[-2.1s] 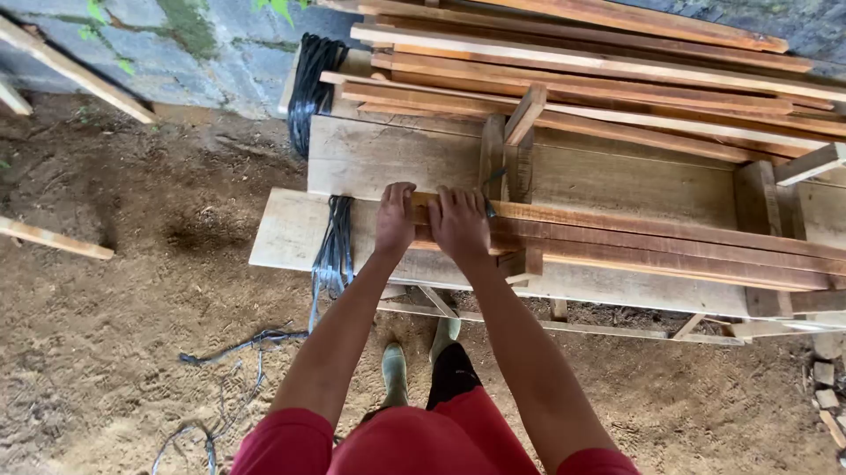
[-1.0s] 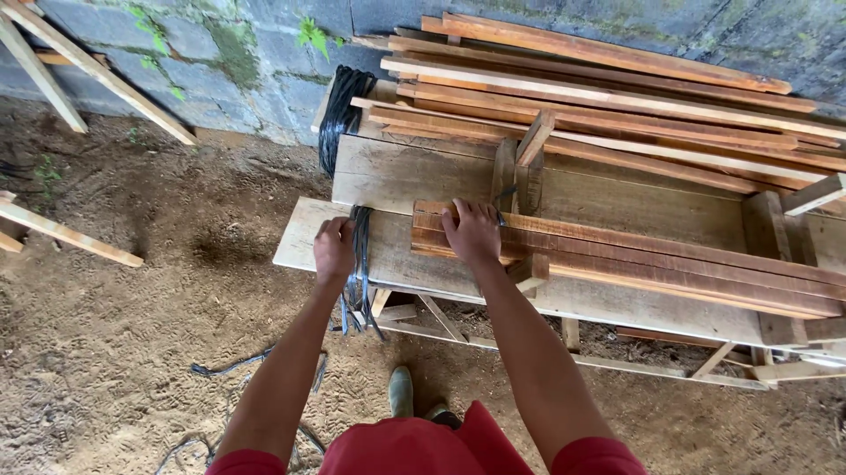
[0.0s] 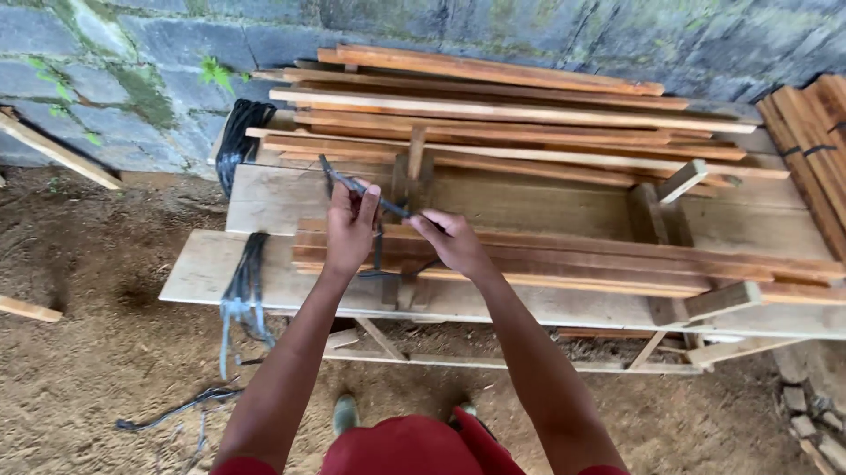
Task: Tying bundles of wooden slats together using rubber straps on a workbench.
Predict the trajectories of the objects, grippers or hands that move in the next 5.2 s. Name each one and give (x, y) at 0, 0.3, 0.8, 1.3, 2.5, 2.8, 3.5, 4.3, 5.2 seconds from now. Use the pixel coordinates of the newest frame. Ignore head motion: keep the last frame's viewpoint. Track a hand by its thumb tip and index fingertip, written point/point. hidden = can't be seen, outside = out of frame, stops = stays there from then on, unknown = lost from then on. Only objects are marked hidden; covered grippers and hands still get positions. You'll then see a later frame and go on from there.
black rubber strap: (394, 208) (461, 202) (521, 190) (556, 190) (621, 231) (626, 236) (612, 245) (661, 264) (719, 265)
left hand: (373, 188)/(372, 192) (442, 191)/(441, 191) (523, 184)/(518, 182) (520, 184)/(514, 183) (605, 278)/(587, 227) (585, 307)/(600, 288) (604, 294)/(602, 278) (649, 314)/(660, 311) (691, 273)/(690, 273)
right hand: (413, 221)/(419, 243) (526, 224)/(521, 221) (551, 204)/(546, 201) (606, 201)/(601, 199) (624, 225)/(616, 228) (621, 230)/(613, 227) (617, 238)/(618, 245) (644, 233)/(646, 233) (719, 229)/(711, 232)

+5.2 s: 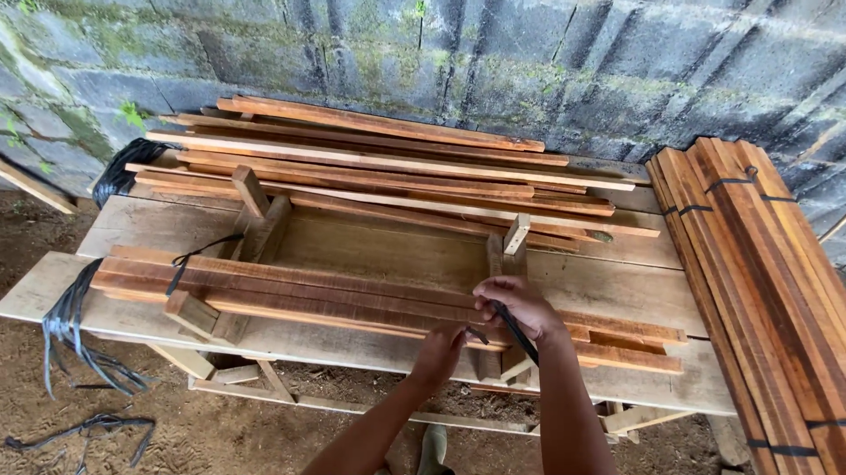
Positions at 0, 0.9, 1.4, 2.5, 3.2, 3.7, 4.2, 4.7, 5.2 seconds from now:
black rubber strap: (486, 327) (467, 297) (469, 294) (461, 305) (468, 306) (462, 304) (465, 310) (472, 311) (474, 314)
left hand: (466, 334)/(469, 334) (474, 264)/(474, 270) (477, 259)/(474, 261) (463, 277)/(462, 285) (475, 283)/(481, 295) (433, 262)/(441, 267) (442, 267)/(445, 272) (456, 298)/(456, 300) (468, 289)/(468, 286)
right hand: (476, 290)/(477, 292) (481, 268)/(476, 272) (476, 252)/(475, 251) (485, 282)/(472, 278) (490, 276)/(475, 262) (491, 293)/(478, 276) (493, 256)/(485, 266) (492, 252)/(482, 258) (500, 248)/(490, 256)

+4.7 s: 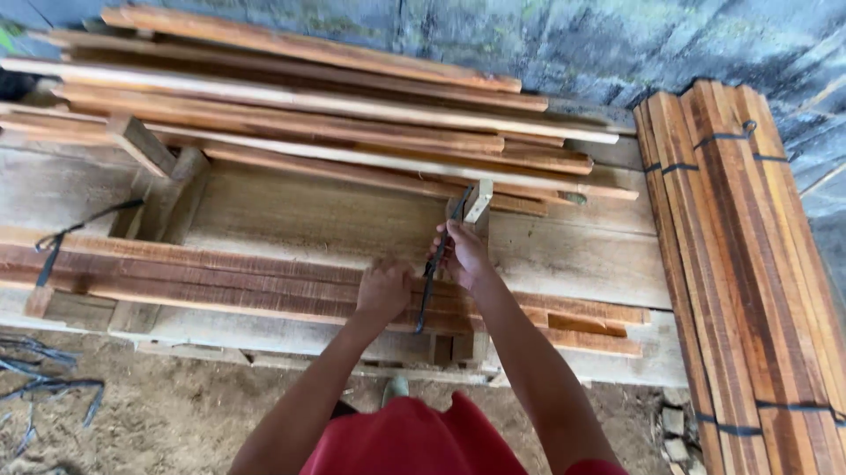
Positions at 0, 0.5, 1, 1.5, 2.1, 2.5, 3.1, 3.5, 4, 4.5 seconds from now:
left hand: (408, 276)/(409, 276) (424, 261)/(423, 257) (419, 303)/(402, 316) (397, 278)/(411, 286) (412, 253)/(423, 259) (412, 250)/(416, 274) (413, 259)/(415, 287) (410, 249)/(418, 275) (422, 270)/(423, 294) (408, 269)/(419, 282)
right hand: (451, 220)/(440, 227) (461, 215)/(449, 223) (438, 216)/(442, 222) (404, 229)/(424, 236) (441, 226)/(434, 234) (422, 223)/(424, 235) (408, 239)/(408, 250) (413, 225)/(411, 239) (397, 259)/(409, 257) (408, 230)/(409, 246)

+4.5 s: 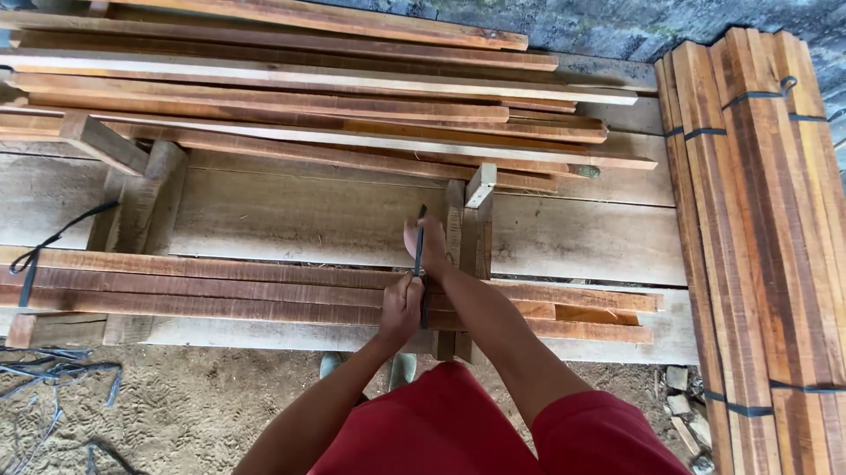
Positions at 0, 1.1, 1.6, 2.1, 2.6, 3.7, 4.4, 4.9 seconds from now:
black rubber strap: (424, 298) (429, 301) (432, 314) (427, 309) (429, 321) (429, 309) stops
left hand: (412, 274)/(424, 285) (411, 251)/(416, 279) (409, 264)/(406, 271) (418, 266)/(414, 280) (429, 282)/(427, 274) (438, 280)/(435, 278) (422, 277)/(412, 276) (424, 282)/(418, 282)
right hand: (410, 221)/(412, 238) (446, 251)/(439, 268) (429, 280)/(436, 308) (435, 277)/(431, 287) (443, 281)/(442, 307) (436, 278)/(428, 270) (431, 280)/(424, 275) (429, 274)/(447, 287)

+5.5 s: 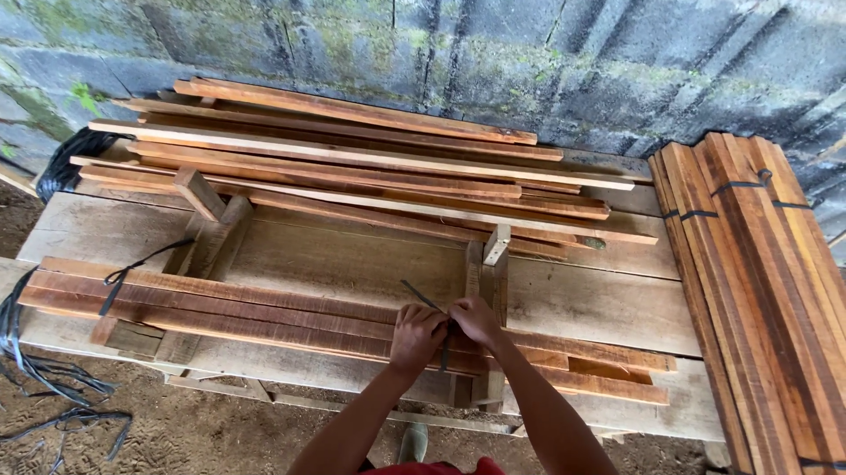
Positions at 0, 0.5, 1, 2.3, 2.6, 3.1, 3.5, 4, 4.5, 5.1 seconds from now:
bundle of wooden slats: (337, 326) (337, 326) (337, 326) (337, 326) (309, 325) (277, 323) (275, 327) (278, 333) (249, 333) (262, 315)
left hand: (446, 325)/(446, 320) (448, 324)/(442, 323) (448, 320)/(441, 334) (404, 331)/(406, 336) (325, 300)/(317, 305) (226, 277)/(218, 275) (221, 283)/(210, 287) (311, 316)/(310, 307) (255, 360)/(266, 293) (235, 337)/(254, 285)
right hand: (451, 304)/(464, 319) (454, 304)/(465, 317) (439, 299)/(453, 300) (421, 284)/(429, 278) (330, 295)/(344, 304) (374, 304)/(393, 319) (395, 312)/(409, 321) (316, 313)/(335, 307) (341, 375)/(363, 304) (366, 362)/(390, 303)

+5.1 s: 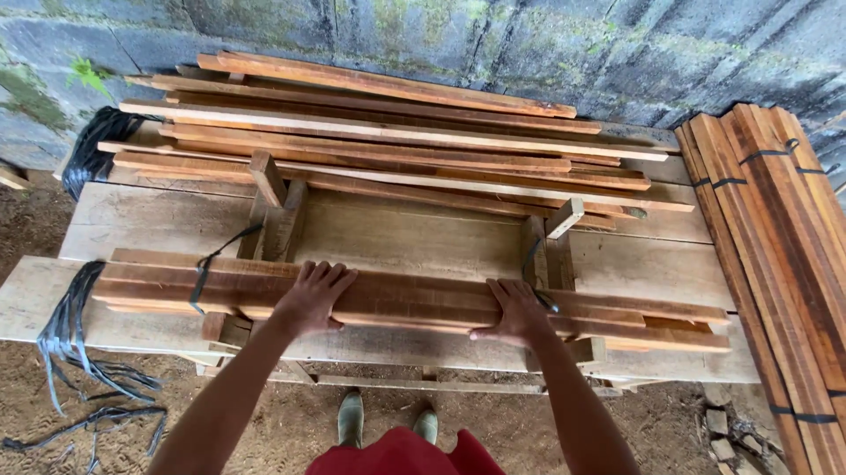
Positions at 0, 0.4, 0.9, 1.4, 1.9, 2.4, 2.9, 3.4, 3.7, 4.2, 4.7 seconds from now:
bundle of wooden slats: (410, 301) (404, 274) (414, 269) (420, 268) (418, 267) (423, 267) (428, 269) (417, 262) (422, 266) (420, 266) (431, 267)
black rubber strap: (546, 301) (541, 281) (539, 276) (539, 276) (539, 254) (542, 258) (535, 266) (528, 274) (522, 273) (520, 272) (527, 272)
left hand: (339, 325)/(355, 272) (343, 299)/(350, 257) (366, 287)/(360, 244) (364, 286)/(373, 239) (334, 280)/(332, 242) (332, 280)/(331, 242) (352, 283)/(348, 245) (518, 302)/(512, 257) (537, 298)/(527, 259) (536, 299)/(520, 260) (526, 294)/(526, 256)
right hand: (475, 338)/(487, 280) (475, 294)/(479, 276) (459, 296)/(474, 256) (461, 296)/(459, 248) (490, 297)/(501, 260) (491, 296)/(502, 261) (495, 300)/(494, 257) (593, 310)/(588, 265) (595, 308)/(597, 273) (593, 306)/(598, 277) (596, 273)/(597, 273)

